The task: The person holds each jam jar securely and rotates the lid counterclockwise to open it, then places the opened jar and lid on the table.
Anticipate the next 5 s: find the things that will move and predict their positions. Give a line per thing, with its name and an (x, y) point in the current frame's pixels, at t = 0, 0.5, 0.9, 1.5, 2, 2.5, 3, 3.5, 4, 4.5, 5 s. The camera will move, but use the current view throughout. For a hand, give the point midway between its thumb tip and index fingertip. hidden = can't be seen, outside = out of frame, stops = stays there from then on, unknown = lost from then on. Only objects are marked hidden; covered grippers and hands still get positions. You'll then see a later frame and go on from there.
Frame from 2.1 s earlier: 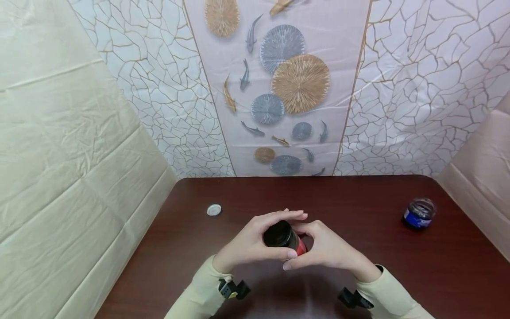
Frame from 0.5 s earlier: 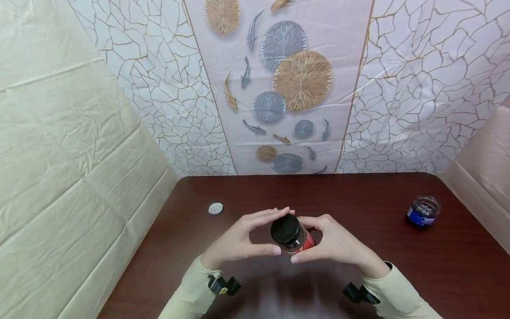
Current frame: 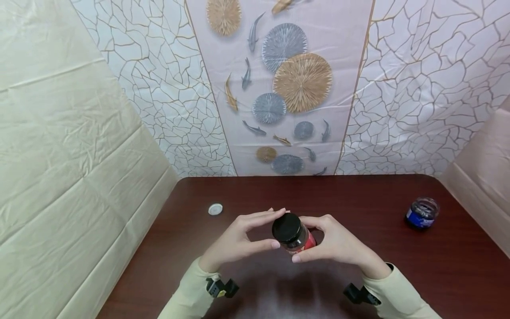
left hand: (287, 227) (290, 230) (294, 236) (301, 235) (298, 236) (292, 232) (291, 229) (289, 227) (292, 233) (294, 236) (298, 233)
right hand: (293, 241) (293, 245) (290, 251) (290, 252) (290, 249) (291, 246) (292, 244) (294, 243) (291, 246) stops

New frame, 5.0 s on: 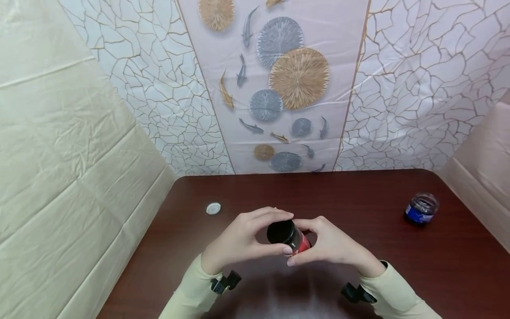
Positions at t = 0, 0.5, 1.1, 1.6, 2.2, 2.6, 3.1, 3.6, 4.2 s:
glass jam jar with red label: (297, 242) (296, 241) (294, 237) (296, 235) (296, 234) (297, 233) stops
black jar lid with white underside: (280, 230) (279, 219) (266, 202) (253, 190) (237, 183) (224, 182) (206, 180) (191, 182) (185, 187)
left hand: (296, 234) (293, 220) (279, 199) (266, 190) (247, 183) (234, 181) (214, 178) (198, 181) (192, 185)
right hand: (289, 247) (290, 244) (292, 242) (293, 240) (294, 238) (295, 238) stops

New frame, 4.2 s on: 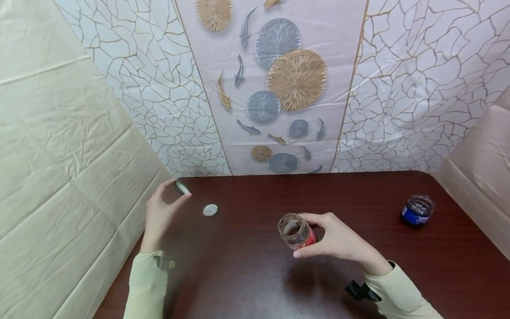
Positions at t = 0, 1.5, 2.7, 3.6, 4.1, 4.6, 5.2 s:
black jar lid with white underside: (182, 188) (183, 207) (180, 215) (186, 225) stops
left hand: (189, 186) (189, 204) (190, 212) (191, 218) (194, 221) (195, 229) (195, 224)

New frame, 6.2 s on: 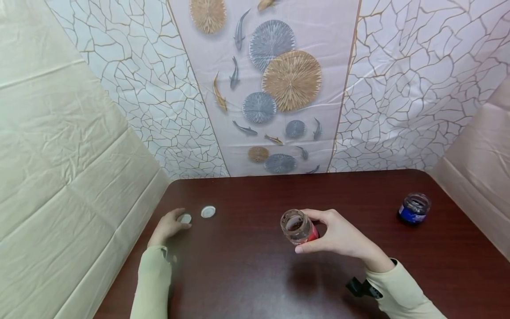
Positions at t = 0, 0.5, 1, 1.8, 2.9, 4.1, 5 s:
glass jam jar with red label: (300, 228) (303, 223) (321, 197) (340, 183) (354, 185) (366, 193) (366, 199)
right hand: (297, 232) (300, 225) (317, 198) (335, 184) (351, 184) (365, 192) (364, 201)

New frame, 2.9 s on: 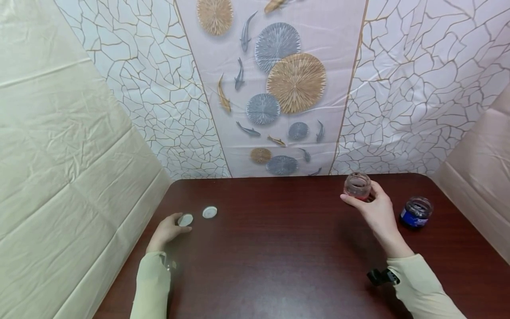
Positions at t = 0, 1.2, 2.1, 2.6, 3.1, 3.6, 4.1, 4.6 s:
glass jam jar with red label: (357, 188) (368, 196) (368, 202) (366, 204) (365, 205) (368, 206) (371, 207) (376, 209)
right hand: (354, 186) (367, 195) (367, 203) (366, 207) (365, 208) (367, 209) (369, 209) (370, 212)

